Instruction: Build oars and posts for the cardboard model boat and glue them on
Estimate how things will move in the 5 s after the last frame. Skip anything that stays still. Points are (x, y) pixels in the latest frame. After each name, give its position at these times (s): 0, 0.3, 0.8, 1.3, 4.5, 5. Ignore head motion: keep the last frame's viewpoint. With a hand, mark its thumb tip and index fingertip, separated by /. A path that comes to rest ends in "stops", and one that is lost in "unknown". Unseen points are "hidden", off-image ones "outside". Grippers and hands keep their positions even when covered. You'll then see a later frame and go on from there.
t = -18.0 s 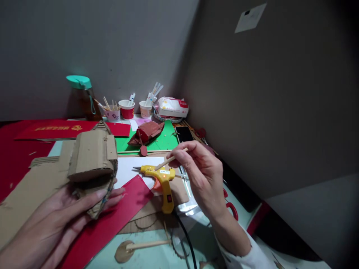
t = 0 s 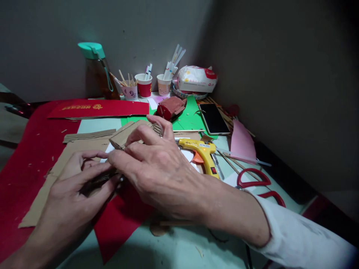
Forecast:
cardboard model boat: (125, 148) (129, 151) (126, 139) (121, 145) (136, 152) (136, 152)
wooden oar with round cardboard blade: (173, 223) (173, 223) (173, 223) (173, 223) (147, 256) (111, 201)
right hand: (129, 157)/(114, 162) (158, 151)/(147, 153) (120, 160)/(115, 170) (111, 160)/(128, 179) (184, 262)/outside (147, 174)/(140, 168)

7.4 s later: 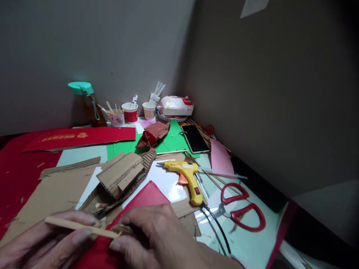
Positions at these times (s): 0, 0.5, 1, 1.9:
wooden oar with round cardboard blade: (93, 230) (84, 249) outside outside
right hand: (110, 247)/(108, 242) (110, 235)/outside outside (124, 208)/(120, 230)

